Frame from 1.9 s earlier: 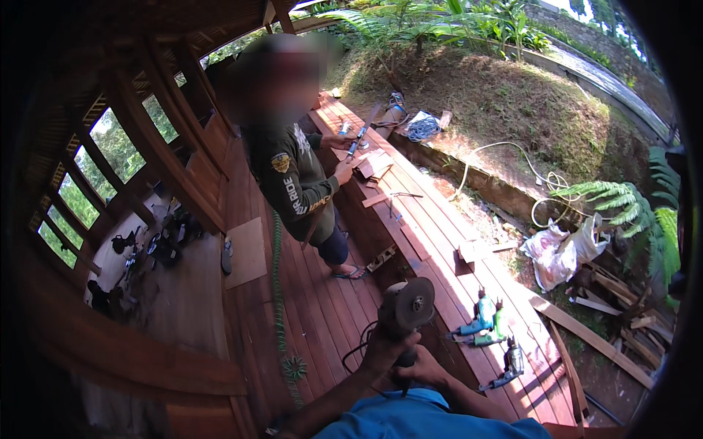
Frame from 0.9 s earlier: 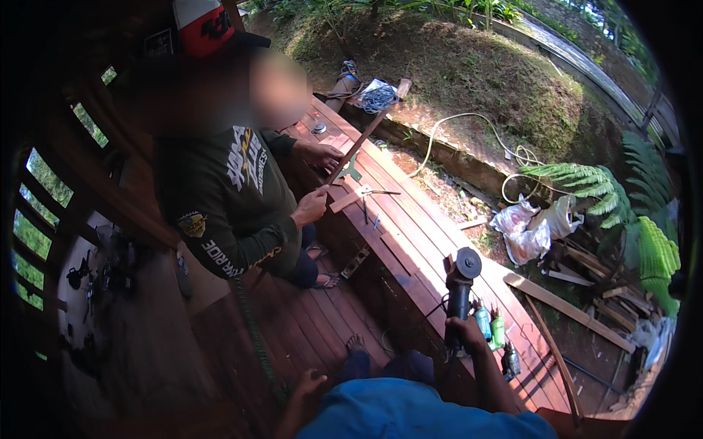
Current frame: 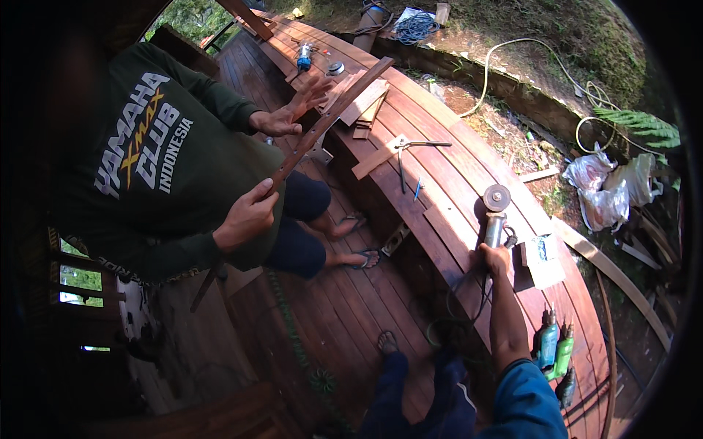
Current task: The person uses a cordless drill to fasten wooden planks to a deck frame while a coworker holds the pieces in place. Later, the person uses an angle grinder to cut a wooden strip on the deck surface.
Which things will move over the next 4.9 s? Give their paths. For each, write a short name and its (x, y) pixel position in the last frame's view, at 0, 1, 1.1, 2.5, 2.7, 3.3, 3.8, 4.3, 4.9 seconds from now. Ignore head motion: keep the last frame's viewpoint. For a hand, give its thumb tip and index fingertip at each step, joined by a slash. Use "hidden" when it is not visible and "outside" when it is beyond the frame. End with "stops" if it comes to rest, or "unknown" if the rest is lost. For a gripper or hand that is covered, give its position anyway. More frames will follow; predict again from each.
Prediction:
plug with green cord: hidden hidden hidden (403, 235) (402, 236) (419, 252) stops
black power plug: hidden hidden hidden (403, 227) (403, 227) (405, 228) (422, 227) (406, 235) (408, 231)
left hand: outside (330, 402)/(330, 400) (334, 403)/(334, 400) (402, 247)/(399, 242) (404, 251)/(399, 243) stops
right hand: (482, 246)/(493, 248) (401, 401)/(407, 396) (394, 403)/(399, 399) (418, 226)/(419, 222) (415, 226)/(417, 222) (416, 229)/(422, 226) (432, 224)/(446, 223) (420, 228)/(422, 223) (421, 224)/(421, 222)

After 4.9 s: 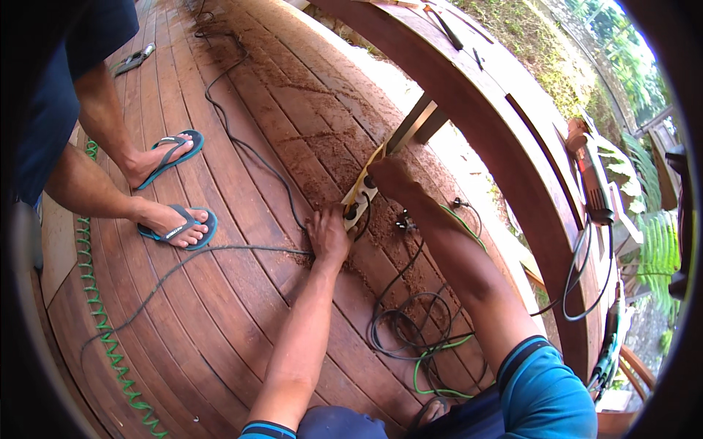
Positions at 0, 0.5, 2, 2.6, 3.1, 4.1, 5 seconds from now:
angle grinder: (591, 176) (591, 176) (591, 176) (585, 162) (648, 167) hidden (601, 44)
long wooden strip with metal bracket: hidden hidden hidden hidden hidden (548, 11) (484, 77)
right hand: (377, 179)/(377, 177) (357, 180)/(358, 180) (582, 313)/(589, 299) (558, 223)/(560, 210) (632, 232)/(617, 230) unknown

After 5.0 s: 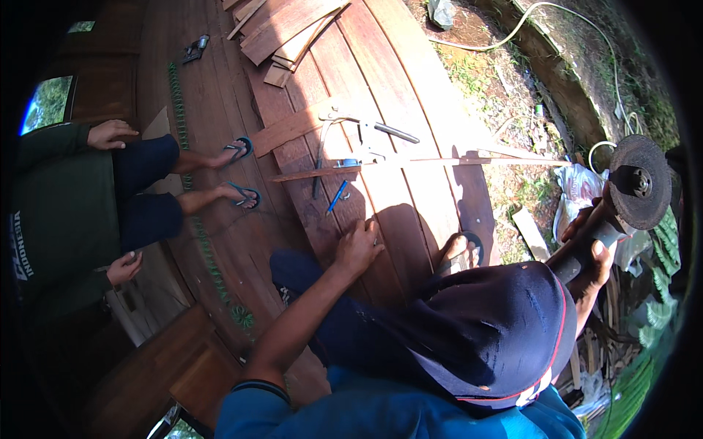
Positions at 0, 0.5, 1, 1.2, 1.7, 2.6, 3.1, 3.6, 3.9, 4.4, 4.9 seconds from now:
angle grinder: (604, 225) (601, 231) (603, 228) (621, 231) (586, 229) (536, 198) (522, 198) (511, 196) stops
long wooden strip with metal bracket: (406, 165) (406, 165) (412, 168) (420, 168) (448, 142) (441, 142) (441, 151) (437, 152) stops
left hand: (382, 244)/(372, 231) (304, 96)/(298, 94) (416, 176)/(411, 161) (414, 169)/(413, 160) (440, 142)/(422, 150) (435, 141)/(420, 139) (448, 160)/(423, 164) (448, 165)/(424, 157) (446, 165)/(424, 153) stops
right hand: (597, 247)/(594, 200) (593, 253)/(590, 219) (614, 249)/(590, 215) (634, 249)/(611, 198) (608, 244)/(576, 216) (550, 198)/(521, 195) (512, 200)/(505, 198) (501, 199)/(492, 192) stops

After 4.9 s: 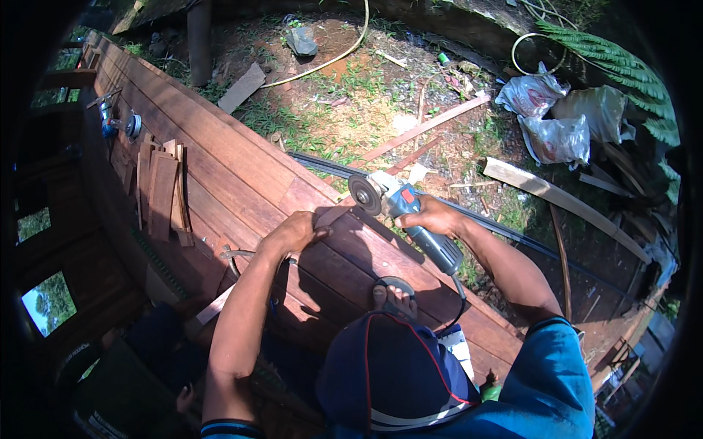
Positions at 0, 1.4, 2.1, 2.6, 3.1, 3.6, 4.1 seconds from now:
long wooden strip with metal bracket: (327, 217) (334, 211) (337, 211) stops
left hand: (332, 232)/(317, 222) (334, 221)/(319, 217) stops
right hand: (398, 224)/(397, 213) (405, 229)/(408, 210) (404, 227)/(411, 205) (401, 222)/(411, 205) (398, 218)/(408, 203) stops

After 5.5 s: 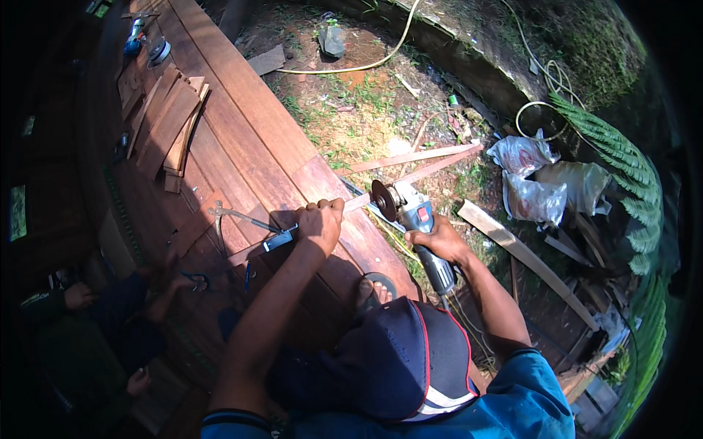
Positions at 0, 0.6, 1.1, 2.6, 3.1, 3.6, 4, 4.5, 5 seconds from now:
angle grinder: (420, 225) (419, 215) (416, 214) (414, 229) (451, 223) (476, 228) (480, 235) (467, 241) (432, 226)
long wooden strip with metal bracket: (349, 205) (342, 210) (348, 206) (307, 234) (319, 218) (323, 200) (319, 201) (312, 202) (330, 198)
left hand: (340, 218)/(332, 208) (337, 214)/(334, 210) (342, 219)/(334, 210) (342, 221)/(333, 212) (319, 178)/(303, 163) (312, 259)/(306, 257) (310, 252)/(294, 251) (285, 189)/(269, 178) (322, 181)/(318, 176)
right hand: (408, 237)/(417, 223) (408, 229)/(416, 219) (403, 228)/(412, 213) (405, 238)/(412, 228) (456, 232)/(444, 221) (482, 243)/(470, 224) (473, 251)/(474, 228) (457, 256)/(467, 232) (434, 259)/(452, 232)

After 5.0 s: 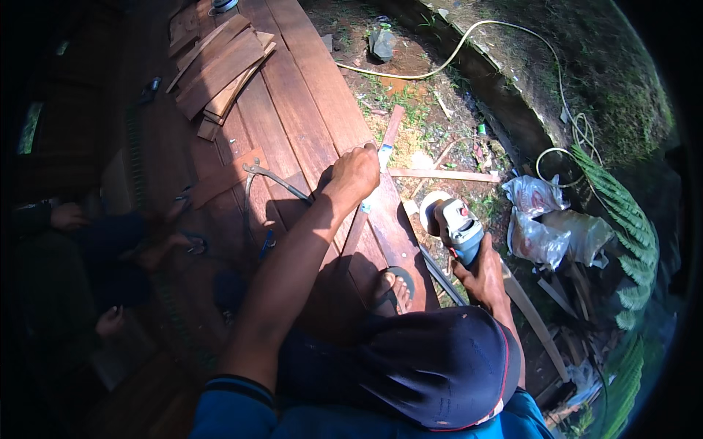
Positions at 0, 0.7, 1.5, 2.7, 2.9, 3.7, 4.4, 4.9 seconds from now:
angle grinder: (461, 234) (401, 245) (417, 250) (407, 247) (406, 246) (407, 246) (410, 242) (403, 243)
long wooden strip with metal bracket: (371, 184) (380, 182) (388, 174) (385, 178) (386, 177) (385, 177) (380, 183) (385, 189)
left hand: (368, 166)/(364, 161) (383, 175)/(380, 174) (398, 181)/(395, 175) (394, 183)/(393, 179) (393, 185)/(392, 180) (387, 189)/(388, 182) (380, 187)/(378, 184) (381, 189)/(376, 187)
right hand: (457, 265)/(479, 243) (414, 280)/(430, 251) (421, 282)/(437, 253) (416, 277)/(432, 247) (416, 277)/(432, 248) (418, 279)/(432, 251) (425, 280)/(441, 248) (415, 278)/(431, 245)

